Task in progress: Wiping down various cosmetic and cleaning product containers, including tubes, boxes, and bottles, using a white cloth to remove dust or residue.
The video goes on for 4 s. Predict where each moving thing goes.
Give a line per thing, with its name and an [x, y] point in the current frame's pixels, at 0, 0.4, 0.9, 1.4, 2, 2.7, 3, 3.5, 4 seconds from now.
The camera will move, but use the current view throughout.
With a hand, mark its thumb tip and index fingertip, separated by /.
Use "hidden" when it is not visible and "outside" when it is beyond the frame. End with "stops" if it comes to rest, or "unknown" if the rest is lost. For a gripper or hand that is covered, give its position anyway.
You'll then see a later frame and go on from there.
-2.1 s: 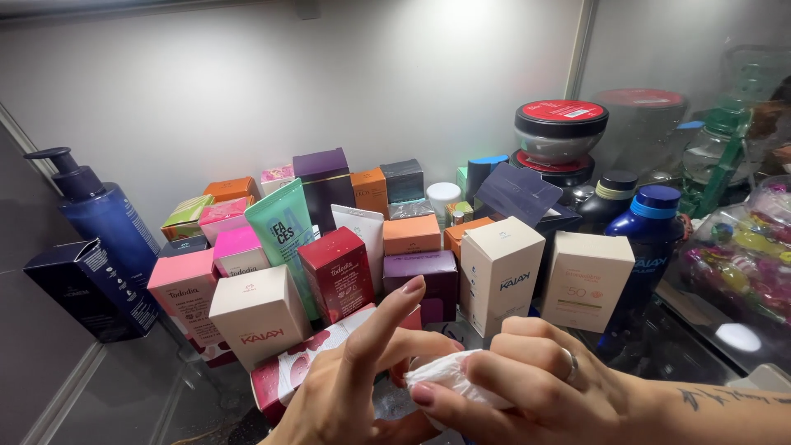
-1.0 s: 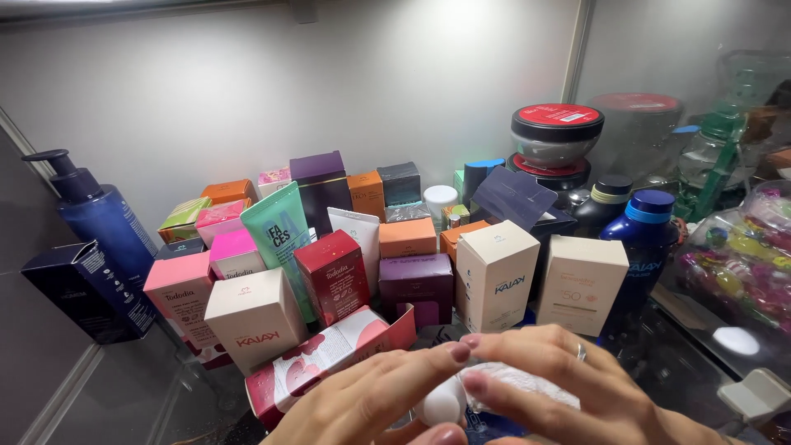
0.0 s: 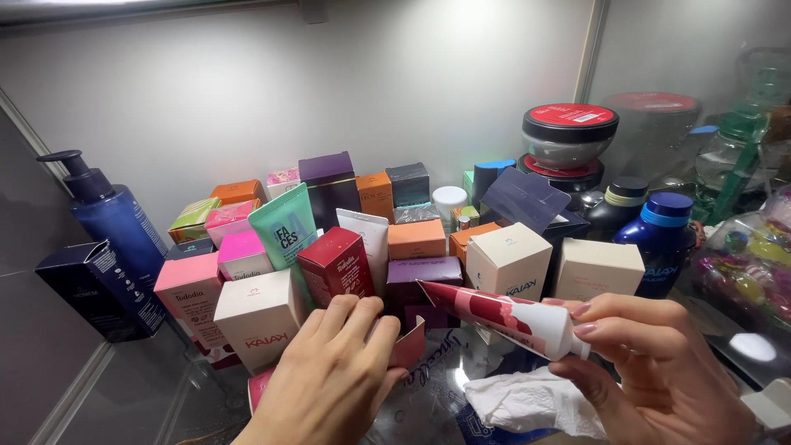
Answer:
red and white cream tube: [502, 316] [512, 308] [507, 336] [493, 358] hidden hidden hidden hidden hidden
pink and maroon Tododia box: [402, 350] [358, 371] [373, 381] [398, 380] [387, 349] [393, 348] [386, 349] [394, 343] [415, 337]
white wiping cloth: [531, 400] [531, 400] [531, 400] [531, 400] [531, 400] [531, 400] [531, 400] [531, 400] [480, 281]
left hand: [403, 377]/[384, 341] [425, 366]/[439, 334] [443, 383]/[455, 345] [451, 393]/[446, 333] [436, 369]/[390, 338] [437, 376]/[387, 301] [436, 368]/[386, 313] [424, 356]/[392, 331] [435, 352]/[392, 289]
right hand: [561, 369]/[580, 337] [566, 352]/[592, 328] [583, 348]/[579, 316] [556, 380]/[569, 332] [457, 359]/[446, 310] [445, 331]/[415, 283] [437, 351]/[403, 313] [496, 430]/[455, 338] [512, 305]/[475, 286]

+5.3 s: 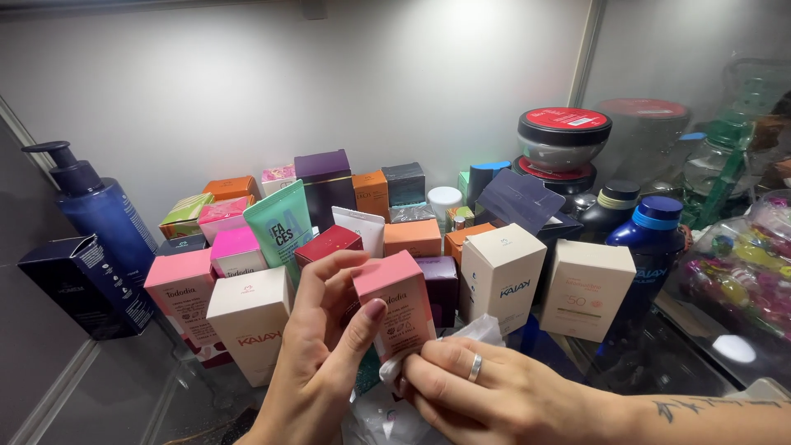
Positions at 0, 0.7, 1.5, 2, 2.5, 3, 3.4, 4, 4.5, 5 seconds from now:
pink and maroon Tododia box: [395, 315] [385, 350] [423, 357] [387, 347] hidden [43, 360] [134, 341] [162, 342] [173, 347] [173, 347]
white wiping cloth: [433, 352] [419, 426] [463, 332] [413, 381] [385, 432] [359, 441] [339, 435] [328, 428] [336, 444] outside
navy Homem box: [88, 287] [88, 287] [88, 287] [88, 287] [88, 287] [88, 287] [88, 287] [88, 287] [88, 287] [78, 306]
left hand: [375, 304]/[374, 264] [329, 289]/[374, 238] [407, 352]/[448, 297] [361, 306]/[428, 276] [167, 301]/[209, 179] [112, 337]/outside [206, 341]/[100, 292] [245, 367]/[205, 287] [106, 306]/[45, 246] [81, 345]/[41, 271]
right hand: [419, 401]/[417, 383] outside [492, 357]/[471, 358] [451, 433]/[430, 410] [424, 413]/[418, 410] outside outside [378, 427]/[372, 441] outside outside

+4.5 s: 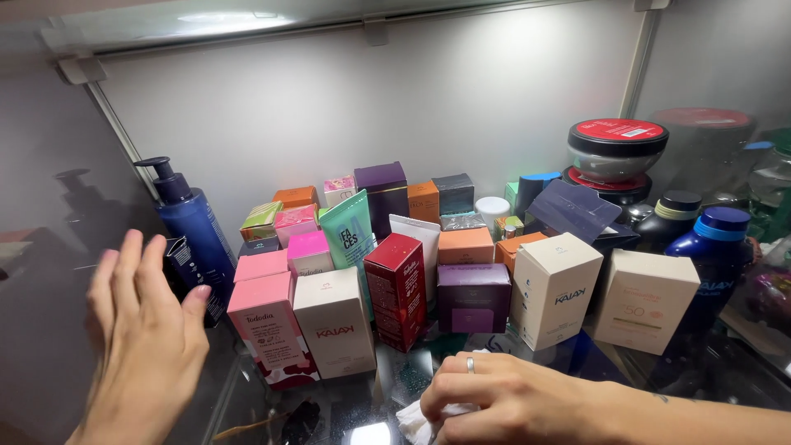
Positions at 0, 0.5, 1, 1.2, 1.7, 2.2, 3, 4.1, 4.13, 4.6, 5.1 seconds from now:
white wiping cloth: [423, 418] [419, 424] [433, 365] [447, 362] [507, 380] stops
navy Homem box: [189, 274] [176, 296] [159, 362] [271, 410] [460, 361] [429, 356] [426, 361] [250, 344] [226, 336] [174, 327] [171, 326]
navy Homem tube: hidden hidden hidden hidden hidden hidden hidden [482, 302] [482, 306] [468, 322] [460, 333]
left hand: [201, 296]/[157, 243] [173, 331]/[148, 265] [172, 363]/[159, 333] [269, 421]/[268, 373] [448, 350]/[470, 305] [443, 374]/[432, 299] [427, 368]/[436, 319] [253, 361]/[212, 310] [237, 354]/[187, 307] [180, 324]/[85, 299] [398, 357]/[356, 304]
right hand: [450, 434]/[451, 438] [446, 442]/outside [451, 373]/[448, 380] [443, 371]/[443, 365] [472, 372]/[460, 322] [459, 371]/[450, 330] [453, 347]/[456, 351] [548, 261]/[545, 252] [545, 262]/[541, 253] [516, 279]/[503, 270] [496, 292]/[488, 281]

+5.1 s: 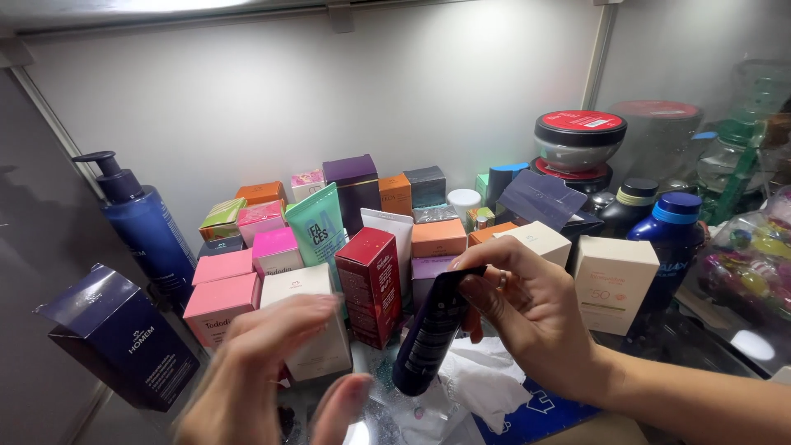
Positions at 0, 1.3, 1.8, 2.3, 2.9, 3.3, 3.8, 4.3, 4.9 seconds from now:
white wiping cloth: [484, 379] [478, 353] [395, 278] [472, 285] [415, 331] [417, 309] [428, 325] [460, 304] [460, 284]
navy Homem tube: [433, 331] [419, 291] [411, 326] [417, 292] [427, 291] [410, 287] [413, 293] [420, 299] [427, 311]
left hand: [369, 360]/[322, 307] [450, 322]/[415, 294] [442, 333]/[422, 264] [442, 327]/[421, 286] [436, 353]/[420, 279] [377, 301]/[430, 275] [407, 293]/[424, 296] [416, 312]/[433, 288] [409, 298]/[453, 314]
right hand: [468, 286]/[459, 276] [515, 387]/[480, 371] [443, 318]/[407, 285] [512, 294]/[476, 275] [448, 369]/[410, 347] [450, 334]/[417, 301] [442, 342]/[423, 312] [485, 308]/[450, 281] [486, 295]/[454, 266]

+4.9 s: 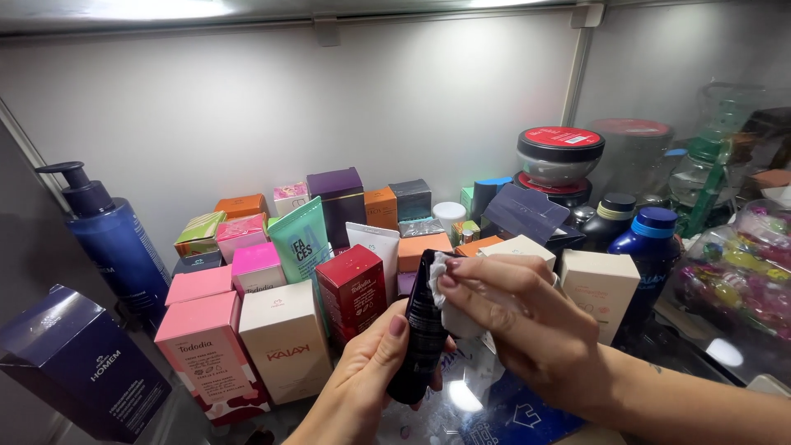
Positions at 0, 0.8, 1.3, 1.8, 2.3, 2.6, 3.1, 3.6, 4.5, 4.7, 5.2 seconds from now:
white wiping cloth: [457, 302] [450, 360] [440, 348] [512, 351] [494, 368] [496, 369] [495, 379] [524, 368] [484, 416] [520, 368] [477, 394]
navy Homem box: [85, 367] [85, 367] [85, 367] [85, 367] [85, 367] [85, 367] [70, 382] [331, 410] [392, 396] [399, 386] [409, 395]
navy Homem tube: [420, 328] [408, 310] [408, 303] [430, 325] [454, 336] [431, 374] [417, 373] [479, 345] hidden hidden hidden
left hand: [402, 314]/[446, 330] [383, 304]/[431, 311] [384, 298]/[431, 301] [430, 330]/[435, 279] [463, 396]/[414, 289] [168, 343]/outside [97, 369]/[28, 356] [400, 428]/[377, 384] [422, 416]/[408, 374] [420, 432]/[427, 381] [415, 412]/[418, 388]
right hand: [481, 312]/[449, 282] [446, 388]/[438, 396] [442, 374]/[427, 367] [536, 341]/[489, 332] [468, 342]/[475, 281] [448, 393]/[462, 330] [453, 393]/[459, 350] [548, 337]/[547, 284] [480, 384]/[447, 347] [487, 402]/[459, 373] [462, 407]/[438, 366]

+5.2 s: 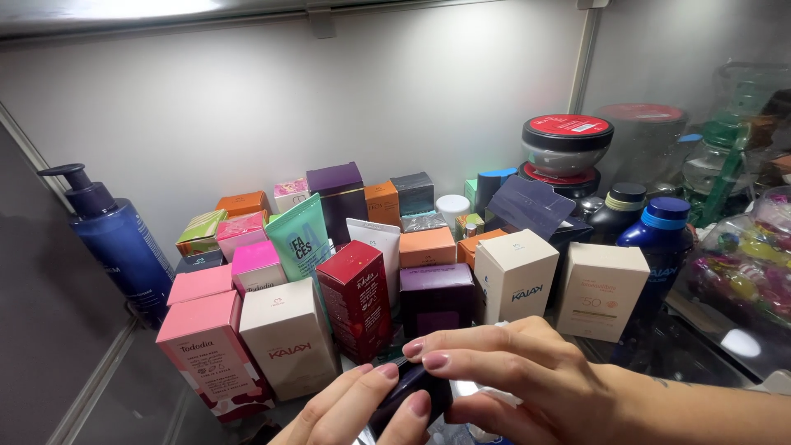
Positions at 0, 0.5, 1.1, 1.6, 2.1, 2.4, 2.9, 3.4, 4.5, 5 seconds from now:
white wiping cloth: [476, 393] [485, 350] [419, 329] [424, 298] [409, 402] [418, 380] [424, 332] [402, 401] [422, 357] [426, 415]
navy Homem box: [408, 393] [389, 361] [409, 368] [424, 358] [387, 305] [394, 349] [417, 381] [378, 353] [330, 328] [289, 308]
left hand: [415, 409]/[417, 385] [379, 374]/[372, 322] [417, 356]/[391, 270] [400, 274]/[424, 243] [331, 253]/[357, 227] [341, 267]/[397, 246] [371, 299]/[419, 261] [306, 274]/[391, 236] [375, 427]/[298, 260] [338, 369]/[234, 247]
right hand: [461, 405]/[435, 365] [474, 366]/[437, 317] [470, 332]/[415, 325] [476, 340]/[430, 311] [450, 433]/[413, 428] [461, 399]/[418, 394] [471, 393]/[432, 340] outside/[411, 434] [416, 373]/[401, 388] [422, 395]/[419, 415]

